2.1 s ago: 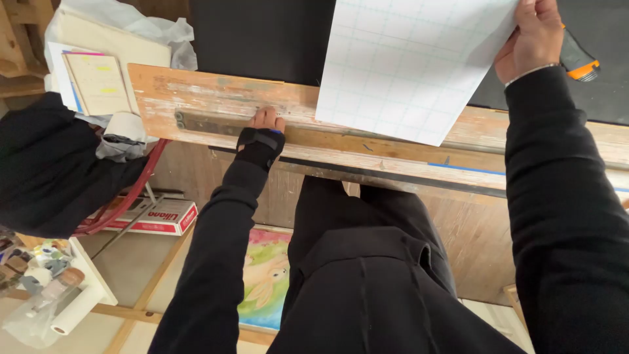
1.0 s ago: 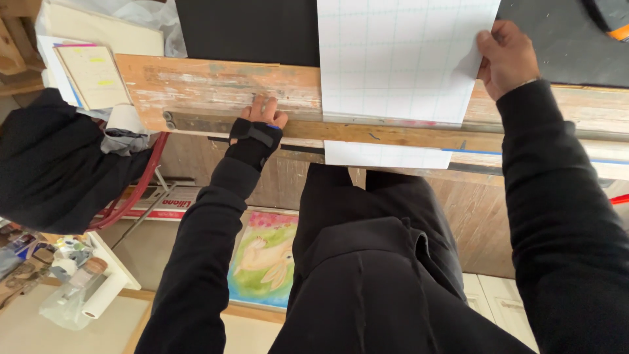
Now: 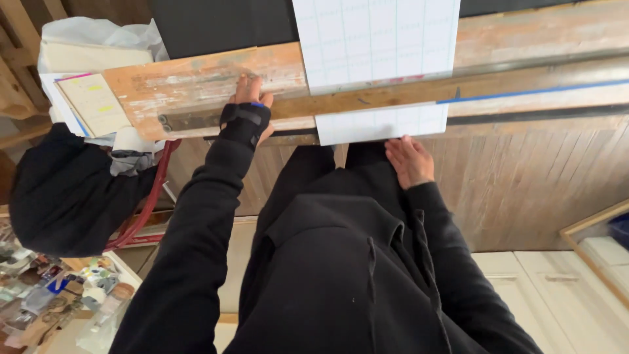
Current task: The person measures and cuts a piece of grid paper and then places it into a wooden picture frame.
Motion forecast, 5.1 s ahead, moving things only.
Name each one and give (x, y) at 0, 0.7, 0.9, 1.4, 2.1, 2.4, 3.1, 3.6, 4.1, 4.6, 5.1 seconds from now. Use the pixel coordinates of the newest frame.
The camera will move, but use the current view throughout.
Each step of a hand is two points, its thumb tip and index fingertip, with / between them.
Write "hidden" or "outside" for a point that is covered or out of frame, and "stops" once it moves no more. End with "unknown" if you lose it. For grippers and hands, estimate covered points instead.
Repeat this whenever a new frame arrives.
white grid paper sheet: (378, 44) (373, 65) (373, 69) (373, 73) (373, 74) (373, 75) (376, 71) (387, 71) stops
left hand: (264, 121)/(266, 102) (268, 129)/(270, 98) (267, 128)/(270, 97) (265, 126)/(268, 99) (265, 123)/(268, 96) (265, 120)/(268, 97) (265, 109)/(265, 90) (290, 97)/(287, 75) (289, 103)/(288, 86) (287, 110)/(287, 95) (288, 108)/(288, 96)
right hand: (408, 138)/(402, 138) (397, 145)/(396, 150) (398, 147)/(397, 151) (397, 151)/(396, 153) (397, 152)/(396, 155) (397, 152)/(396, 155) (396, 153)/(394, 157) (377, 154)/(379, 150) (379, 154)/(382, 150) stops

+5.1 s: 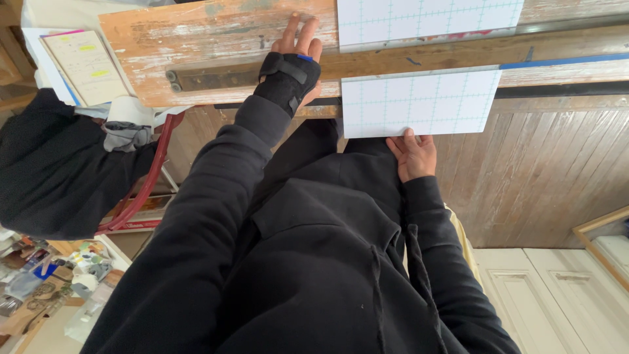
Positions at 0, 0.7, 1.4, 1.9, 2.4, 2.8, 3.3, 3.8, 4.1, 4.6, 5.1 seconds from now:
white grid paper sheet: (428, 29) (429, 25) (427, 20) (427, 16) (426, 8) outside (429, 1) (423, 5) outside outside outside
left hand: (308, 70)/(308, 54) (334, 75)/(335, 45) (339, 76)/(336, 43) (340, 74)/(336, 46) (340, 67)/(337, 38) (340, 66)/(340, 27) (333, 66)/(337, 34) (329, 52)/(335, 33) (329, 48)/(337, 34) (323, 49)/(333, 30) (326, 61)/(338, 39)
right hand: (410, 129)/(412, 124) (410, 129)/(410, 126) (413, 130)/(411, 128) (541, 78)/(516, 80) outside outside outside outside outside outside outside/(358, 4)

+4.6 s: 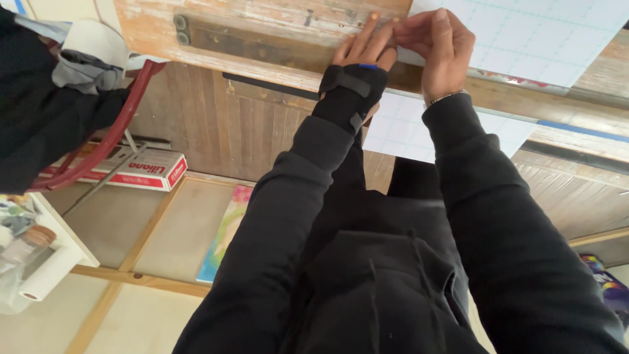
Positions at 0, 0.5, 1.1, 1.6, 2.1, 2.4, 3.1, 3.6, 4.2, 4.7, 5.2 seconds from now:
white grid paper sheet: (496, 49) (518, 53) stops
left hand: (375, 67)/(392, 52) (371, 78)/(390, 61) (391, 70)/(397, 44) (412, 123)/(432, 84) (426, 132)/(440, 87) (425, 131)/(442, 87) (422, 132)/(436, 90) (420, 134)/(434, 89) (422, 136)/(437, 89) (419, 129)/(437, 84) (455, 113)/(400, 92)
right hand: (444, 12)/(412, 24) (466, 28)/(434, 39) (551, 159)/(584, 127) (554, 158)/(563, 118) (549, 146)/(552, 113) (550, 148)/(553, 114) (555, 156)/(547, 124) (558, 152)/(551, 121) (551, 144)/(548, 114) (540, 142)/(549, 105) (560, 164)/(571, 124)

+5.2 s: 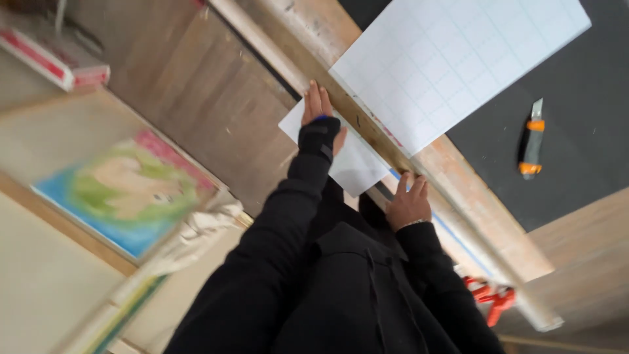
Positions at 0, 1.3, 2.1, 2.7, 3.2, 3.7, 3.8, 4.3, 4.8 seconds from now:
orange and black utility knife: (533, 142) (533, 142) (533, 142) (588, 144) (384, 107) (356, 100) (356, 100) (352, 101) (348, 100)
left hand: (348, 129)/(321, 87) (384, 149)/(361, 107) (380, 123)/(333, 83) (390, 134)/(335, 81) (392, 137)/(338, 85) (392, 140)/(339, 89) (392, 140)/(341, 88) (371, 111)/(338, 91) (386, 132)/(341, 92)
right hand: (392, 201)/(406, 175) (422, 180)/(431, 159) (457, 171)/(464, 159) (587, 155)/(600, 142) (398, 114)/(402, 85) (372, 104)/(364, 80) (372, 104)/(364, 81) (367, 103)/(359, 85) (364, 101)/(357, 85)

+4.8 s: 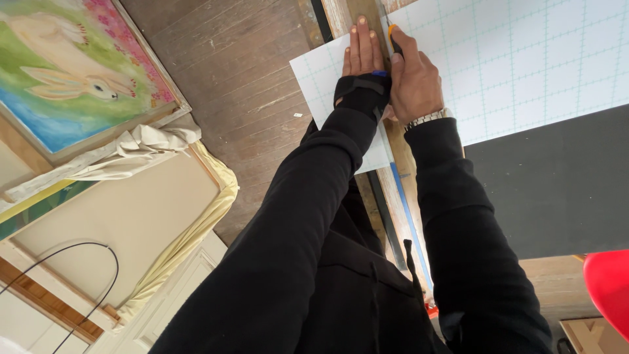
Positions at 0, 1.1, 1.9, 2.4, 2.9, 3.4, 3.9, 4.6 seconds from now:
orange and black utility knife: (396, 45) (405, 62) (424, 110) (427, 137) (429, 163) (431, 173) (434, 181) (441, 159)
left hand: (392, 99)/(368, 29) (397, 99)/(367, 11) (397, 92)/(370, 8) (394, 91)/(370, 8) (391, 92)/(367, 10) stops
right hand: (397, 54)/(398, 29) (408, 73)/(409, 45) (419, 119)/(422, 94) (422, 145)/(424, 123) (425, 170)/(426, 151) (428, 181)/(428, 162) (430, 189)/(431, 170) (438, 168)/(446, 147)

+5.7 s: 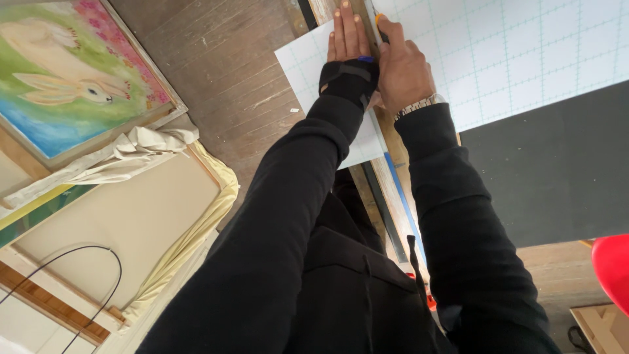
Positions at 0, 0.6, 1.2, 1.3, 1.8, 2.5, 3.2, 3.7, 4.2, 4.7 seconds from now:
orange and black utility knife: (384, 35) (409, 109) (421, 148) (422, 152) (426, 176) (430, 117) (543, 134) (425, 62) (391, 40) (390, 49)
left hand: (383, 78)/(352, 13) (394, 105)/(360, 17) (396, 108)/(362, 16) (396, 108)/(362, 16) (393, 106)/(363, 16) (396, 109)/(364, 20) (396, 107)/(360, 17) (394, 112)/(361, 20) (383, 103)/(357, 23) (384, 94)/(358, 18)
right hand: (384, 46)/(387, 21) (408, 119)/(410, 97) (418, 158)/(421, 134) (419, 162)/(422, 139) (413, 194)/(427, 166) (429, 127)/(435, 105) (532, 129)/(533, 124) (420, 78)/(448, 41) (389, 53)/(395, 16) (387, 60)/(394, 29)

